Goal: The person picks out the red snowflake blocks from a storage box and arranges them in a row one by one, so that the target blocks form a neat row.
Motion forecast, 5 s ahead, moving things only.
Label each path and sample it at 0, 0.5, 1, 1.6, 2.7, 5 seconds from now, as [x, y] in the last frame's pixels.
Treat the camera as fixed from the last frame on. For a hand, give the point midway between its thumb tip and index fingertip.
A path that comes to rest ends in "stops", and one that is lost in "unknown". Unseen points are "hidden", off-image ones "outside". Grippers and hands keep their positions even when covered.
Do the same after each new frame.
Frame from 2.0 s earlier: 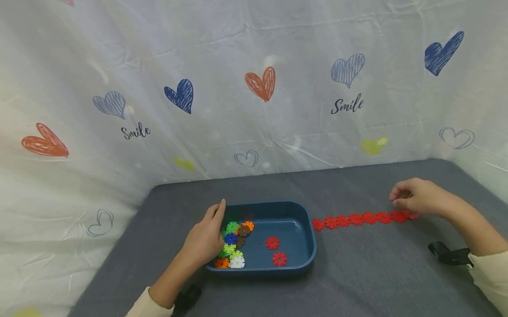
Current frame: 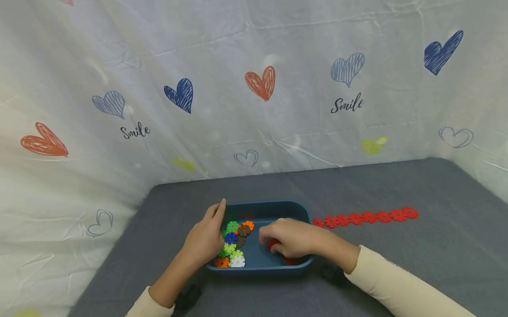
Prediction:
red snowflake block: [273, 245] [268, 233] [265, 221] [278, 210] [356, 198] hidden
right hand: [266, 250] [261, 230] [263, 218] [280, 206] [356, 194] unknown

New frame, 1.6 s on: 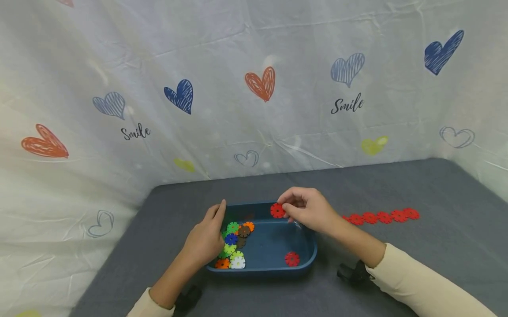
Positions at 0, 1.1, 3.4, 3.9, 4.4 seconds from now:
red snowflake block: [278, 210] [356, 199] hidden hidden [428, 212]
right hand: [280, 207] [357, 194] unknown

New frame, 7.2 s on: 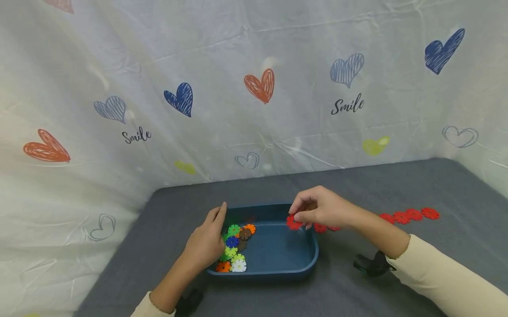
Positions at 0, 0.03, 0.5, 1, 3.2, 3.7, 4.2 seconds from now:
red snowflake block: [294, 222] [295, 221] [318, 216] [346, 213] hidden hidden [444, 212]
right hand: [292, 219] [293, 218] [316, 212] [344, 208] unknown

